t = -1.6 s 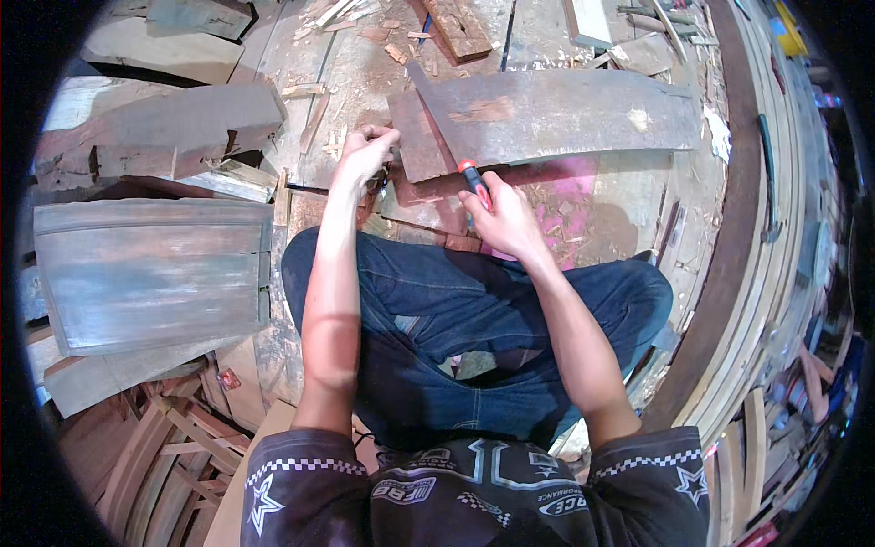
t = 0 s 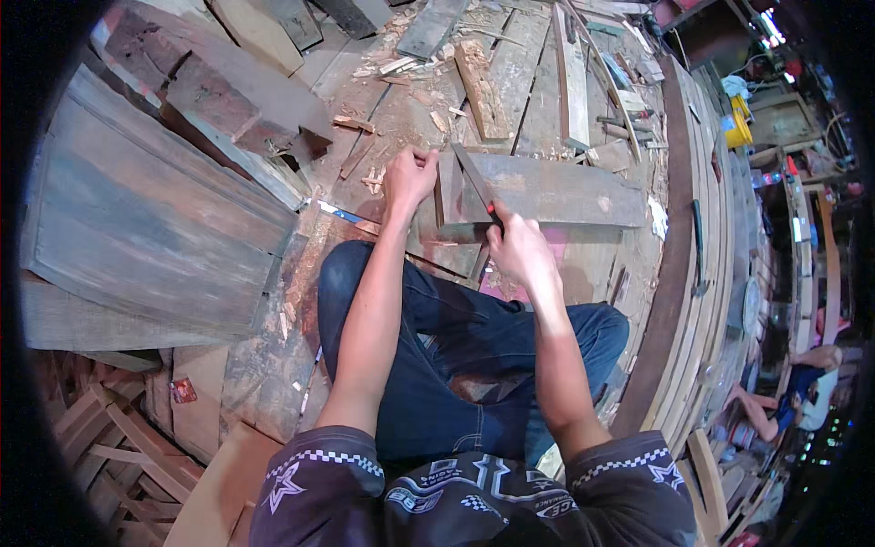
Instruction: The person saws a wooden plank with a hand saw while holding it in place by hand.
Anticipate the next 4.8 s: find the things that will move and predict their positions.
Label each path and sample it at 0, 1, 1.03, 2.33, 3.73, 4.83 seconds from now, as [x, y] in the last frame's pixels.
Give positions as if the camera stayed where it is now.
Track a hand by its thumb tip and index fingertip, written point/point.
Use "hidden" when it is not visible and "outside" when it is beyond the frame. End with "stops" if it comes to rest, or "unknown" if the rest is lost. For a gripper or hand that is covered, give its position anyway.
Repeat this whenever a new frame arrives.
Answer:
hand saw with narrow blade and red-black handle: [479, 186] [477, 162] [476, 165] [483, 182] [462, 164] [474, 160]
right hand: [494, 225]/[495, 205] [494, 192]/[496, 182] [493, 190]/[494, 180] [492, 209]/[497, 199] [477, 191]/[479, 188] [480, 195]/[489, 189]

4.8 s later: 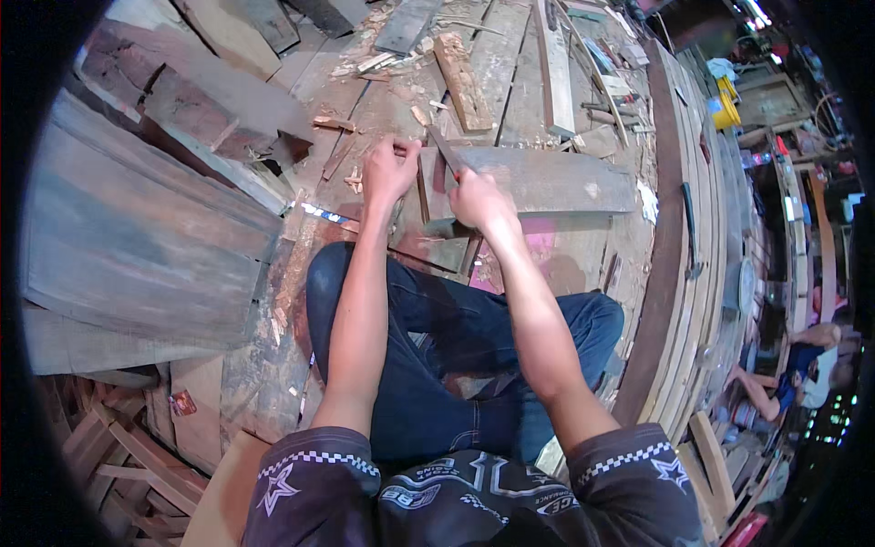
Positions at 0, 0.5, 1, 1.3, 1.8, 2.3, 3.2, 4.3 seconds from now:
hand saw with narrow blade and red-black handle: [448, 156] [442, 146] [444, 157] [461, 194] [467, 187] [465, 187] [458, 161] [461, 161]
right hand: [457, 191]/[466, 184] [455, 169]/[460, 169] [460, 190]/[462, 176] [475, 243]/[480, 222] [473, 234]/[481, 213] [478, 241]/[483, 220] [470, 201]/[475, 183] [480, 193]/[480, 184]

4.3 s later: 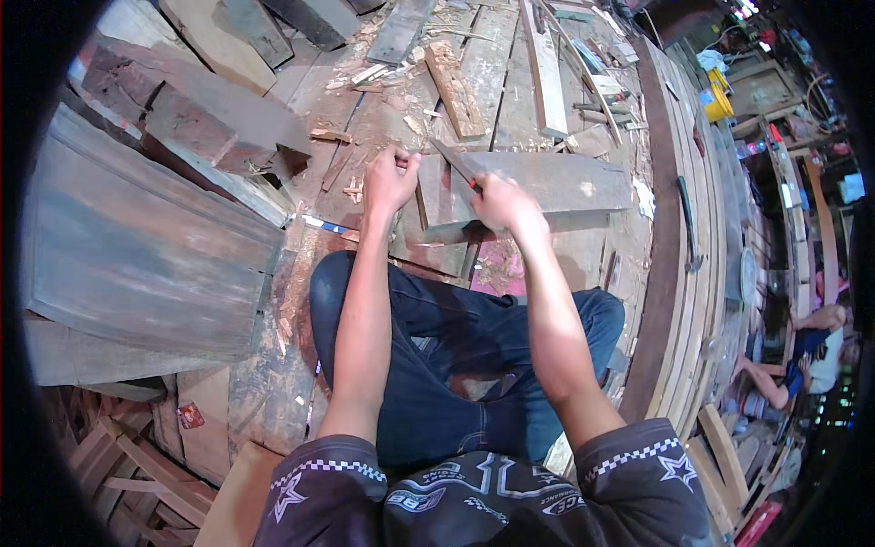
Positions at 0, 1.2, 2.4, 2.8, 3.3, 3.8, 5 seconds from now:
hand saw with narrow blade and red-black handle: [459, 165] [464, 186] [455, 176] [467, 191] [476, 192] [474, 186] [512, 183]
left hand: [416, 155]/[402, 159] [418, 157]/[407, 162] [418, 153]/[404, 156] [418, 154]/[406, 159] [416, 155]/[404, 159] [413, 158]/[400, 160] [417, 160]/[425, 157]
right hand: [480, 196]/[479, 188] [480, 222]/[486, 206] [471, 216]/[473, 198] [488, 230]/[491, 219] [496, 231]/[496, 219] [496, 224]/[493, 203] [549, 218]/[550, 214]

